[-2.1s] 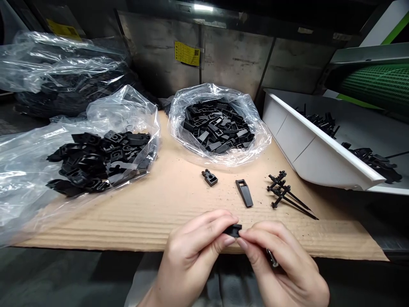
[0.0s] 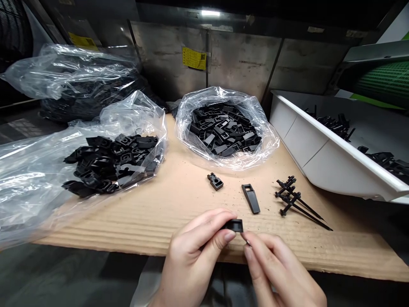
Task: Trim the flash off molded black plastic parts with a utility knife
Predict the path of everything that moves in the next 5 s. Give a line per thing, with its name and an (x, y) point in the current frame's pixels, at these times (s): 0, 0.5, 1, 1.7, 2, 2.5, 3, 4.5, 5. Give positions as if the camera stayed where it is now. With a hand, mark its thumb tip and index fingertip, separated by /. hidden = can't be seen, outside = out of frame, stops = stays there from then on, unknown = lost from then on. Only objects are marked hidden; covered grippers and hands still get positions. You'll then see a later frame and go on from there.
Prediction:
utility knife: (248, 244) (258, 241) (260, 227) (253, 246) (281, 259) (268, 239) (290, 251) (252, 239) (288, 244)
curved black plastic clip: (234, 226) (236, 233) (237, 236) (238, 236) (240, 236) (237, 248) (235, 251) (227, 231) (230, 229)
left hand: (229, 231)/(242, 220) (232, 232)/(246, 238) (233, 233)/(245, 244) (232, 233)/(247, 243) (235, 237)/(251, 234) (234, 227)/(237, 245) (240, 223)/(233, 250) (218, 231)/(233, 227) (220, 226)/(230, 234)
right hand: (249, 253)/(238, 237) (261, 252)/(250, 242) (260, 244)/(252, 231) (257, 252)/(246, 249) (261, 250)/(255, 243) (270, 251)/(256, 225) (261, 250)/(250, 258) (273, 256)/(252, 234) (270, 245)/(250, 229)

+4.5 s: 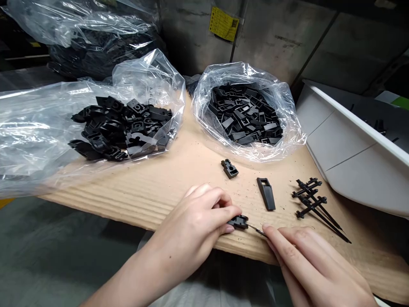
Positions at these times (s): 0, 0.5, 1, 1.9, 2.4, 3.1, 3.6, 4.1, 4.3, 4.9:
utility knife: (263, 235) (310, 249) (323, 206) (335, 250) (347, 211) (280, 225) (306, 239) (315, 225) (311, 226) (326, 174)
curved black plastic clip: (238, 222) (243, 220) (243, 221) stops
left hand: (229, 220)/(246, 218) (233, 215)/(241, 225) (235, 214)/(237, 227) (240, 210)/(237, 225) (235, 211)/(234, 228) (238, 211)/(235, 229) (239, 210)/(234, 227) (238, 210)/(236, 227) stops
right hand: (285, 256)/(265, 230) (285, 245)/(264, 224) (283, 233)/(261, 217) (304, 246)/(275, 223) (292, 237)/(271, 223) (299, 236)/(274, 214) (288, 235)/(265, 221) (290, 225)/(266, 216) (289, 225)/(266, 217) (278, 217)/(259, 208)

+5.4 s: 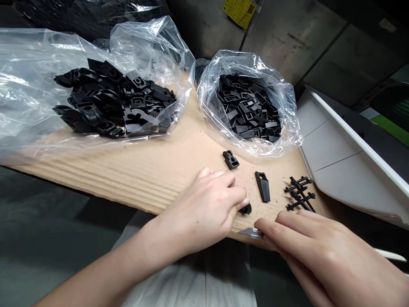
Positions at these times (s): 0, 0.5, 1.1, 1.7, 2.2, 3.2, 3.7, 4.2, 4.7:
utility knife: (313, 244) (270, 220) (300, 233) (275, 218) (272, 249) (301, 210) (324, 237) (299, 225) (271, 228)
curved black plastic clip: (230, 159) (230, 159) (230, 159) (230, 159) (230, 159) (230, 159) (240, 176) (251, 207) (255, 212)
left hand: (240, 199)/(235, 213) (239, 205)/(243, 205) (239, 204)/(242, 205) (240, 200)/(241, 206) (240, 197)/(233, 217) (230, 169)/(232, 159) (233, 179)/(241, 174) (250, 210)/(263, 207) (250, 215)/(273, 211)
right hand: (286, 234)/(269, 240) (281, 231)/(265, 211) (276, 227)/(257, 215) (287, 231)/(268, 210) (261, 216)/(249, 208) (312, 218)/(294, 195) (315, 240)/(299, 218) (293, 238)/(284, 220) (275, 234)/(264, 222)

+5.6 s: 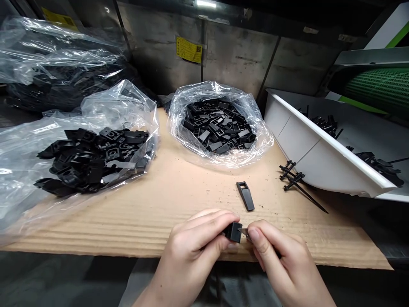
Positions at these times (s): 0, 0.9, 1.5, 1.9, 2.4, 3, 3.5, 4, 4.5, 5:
utility knife: (248, 233) (269, 215) (250, 233) (252, 235) (251, 246) (252, 240) (263, 225) (266, 233) (286, 247) (285, 252)
curved black plastic clip: (233, 232) (227, 223) (229, 230) (232, 232) (234, 238) (232, 228) (234, 239) (229, 234) (232, 236) (240, 243)
left hand: (225, 235)/(244, 224) (236, 238)/(238, 219) (227, 232)/(245, 225) (227, 235)/(245, 230) (230, 238)/(250, 238) (234, 232)/(246, 236) (237, 237)/(244, 252) (231, 241)/(246, 229) (230, 243)/(240, 231) (226, 246)/(248, 252)
right hand: (251, 232)/(257, 259) (268, 222)/(255, 223) (256, 243)/(245, 238) (257, 245)/(249, 254) (250, 249)/(252, 273) (261, 254)/(241, 229) (266, 238)/(255, 216) (240, 232)/(240, 241) (259, 220)/(256, 228) (262, 226)/(250, 213)

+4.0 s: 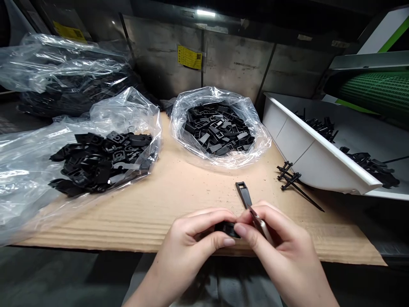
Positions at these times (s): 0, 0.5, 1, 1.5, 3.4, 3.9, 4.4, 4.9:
utility knife: (262, 227) (280, 241) (280, 246) (252, 245) (264, 234) (276, 219) (287, 231) (242, 217)
curved black plastic clip: (228, 229) (231, 231) (239, 238) (239, 251) (174, 204) hidden hidden hidden
flat tapered black plastic lever: (243, 195) (243, 195) (243, 195) (243, 195) (243, 195) (244, 194) (224, 201) (225, 212)
left hand: (229, 236)/(244, 224) (229, 238)/(238, 226) (225, 240)/(245, 244) (230, 252)/(249, 251) (181, 205)/(186, 194) (194, 215)/(202, 211) (226, 210)/(236, 202) (217, 216)/(230, 209)
right hand: (238, 226)/(237, 235) (256, 216)/(254, 224) (258, 221)/(248, 211) (256, 250)/(250, 266) (266, 245)/(256, 238) (251, 203)/(256, 206) (268, 234)/(257, 212) (245, 228)/(237, 216)

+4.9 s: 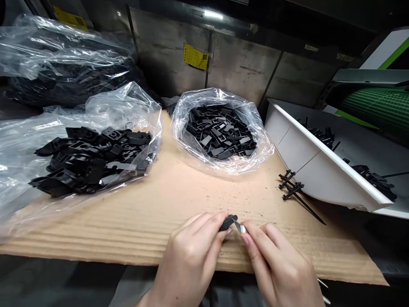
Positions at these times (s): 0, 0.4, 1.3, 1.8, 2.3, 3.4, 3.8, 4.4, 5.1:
utility knife: (243, 229) (277, 208) (267, 237) (313, 253) (324, 244) (257, 236) (245, 228) (258, 243) outside
flat tapered black plastic lever: (228, 223) (226, 229) (219, 219) (225, 224) (225, 226) (228, 222) (228, 231) (223, 233) hidden
left hand: (219, 228)/(232, 220) (217, 231)/(234, 225) (219, 225)/(226, 224) (218, 219)/(215, 243) (220, 220)/(216, 247) (225, 225)/(238, 220) (226, 230)/(238, 235) (226, 225)/(234, 245) (231, 105)/(224, 109)
right hand: (248, 242)/(239, 227) (273, 222)/(268, 214) (263, 245)/(252, 223) (272, 253)/(251, 231) (274, 251)/(249, 235) (260, 257)/(252, 222) (254, 243)/(240, 228) (243, 231)/(230, 220) outside

